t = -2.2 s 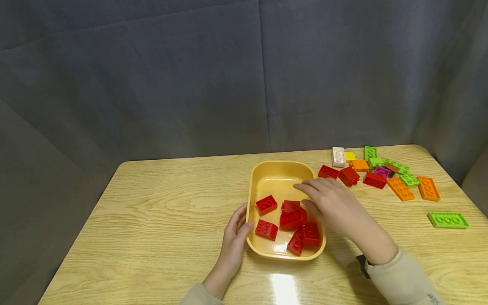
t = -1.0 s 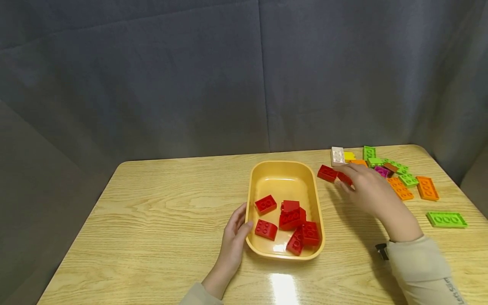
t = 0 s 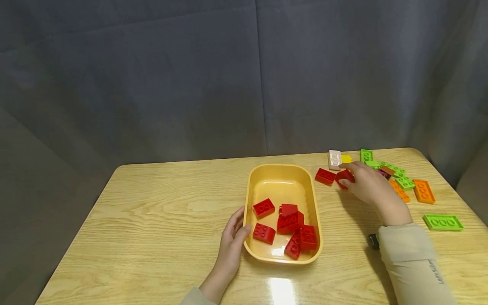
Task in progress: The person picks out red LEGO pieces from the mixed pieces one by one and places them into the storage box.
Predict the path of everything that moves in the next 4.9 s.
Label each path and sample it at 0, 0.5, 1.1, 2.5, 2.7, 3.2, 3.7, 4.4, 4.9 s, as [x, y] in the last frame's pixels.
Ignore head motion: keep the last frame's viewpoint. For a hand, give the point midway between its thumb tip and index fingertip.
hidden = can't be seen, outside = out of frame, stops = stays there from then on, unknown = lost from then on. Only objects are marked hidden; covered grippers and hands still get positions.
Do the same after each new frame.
red square LEGO brick: [345, 179] [344, 179] [341, 180] [338, 174] [335, 172] [321, 176] [308, 185] [291, 201] [284, 210]
right hand: [335, 174] [335, 176] [330, 178] [329, 173] [327, 170] [314, 175] [303, 182] [287, 196] [281, 205]

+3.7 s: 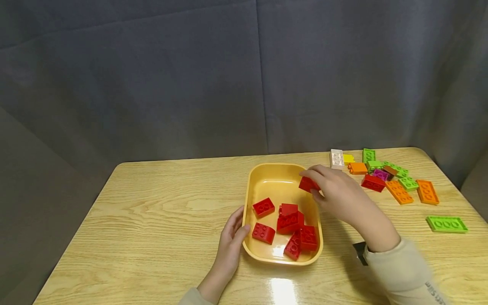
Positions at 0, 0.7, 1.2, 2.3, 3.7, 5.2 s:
red square LEGO brick: [309, 185] [291, 201] [284, 210] [275, 218] [270, 215] [270, 215]
right hand: [303, 182] [288, 196] [281, 204] [276, 211] [313, 180] [346, 177]

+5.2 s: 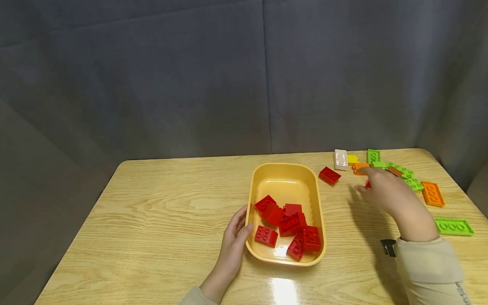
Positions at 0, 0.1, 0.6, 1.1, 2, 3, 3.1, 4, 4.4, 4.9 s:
red curved LEGO brick: [369, 184] [369, 184] [369, 184] [374, 184] [371, 190] [369, 191] [369, 191] [355, 189] [341, 189] [332, 188]
right hand: [350, 178] [352, 179] [358, 180] [364, 185] [363, 191] [365, 190] [365, 189] [350, 187] [336, 187] [328, 187]

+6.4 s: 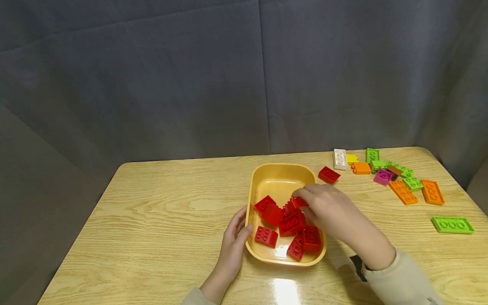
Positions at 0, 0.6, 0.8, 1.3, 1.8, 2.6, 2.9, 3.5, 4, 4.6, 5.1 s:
right hand: [297, 201] [293, 202] [292, 203] [291, 203] [291, 201] [303, 185] [308, 180] [317, 177] [323, 174] [328, 172] [321, 172]

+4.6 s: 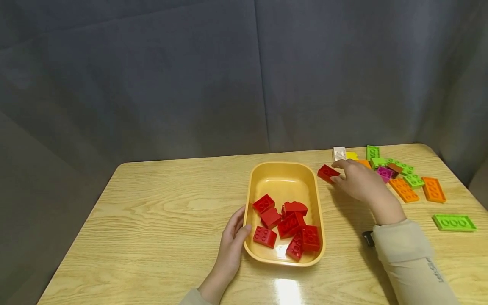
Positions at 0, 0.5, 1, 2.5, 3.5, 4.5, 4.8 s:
red rectangular LEGO brick: [329, 174] [326, 173] [322, 175] [331, 163] [315, 172] [296, 192] [292, 192]
right hand: [327, 171] [321, 171] [319, 172] [327, 162] [312, 172] [294, 191] [290, 193]

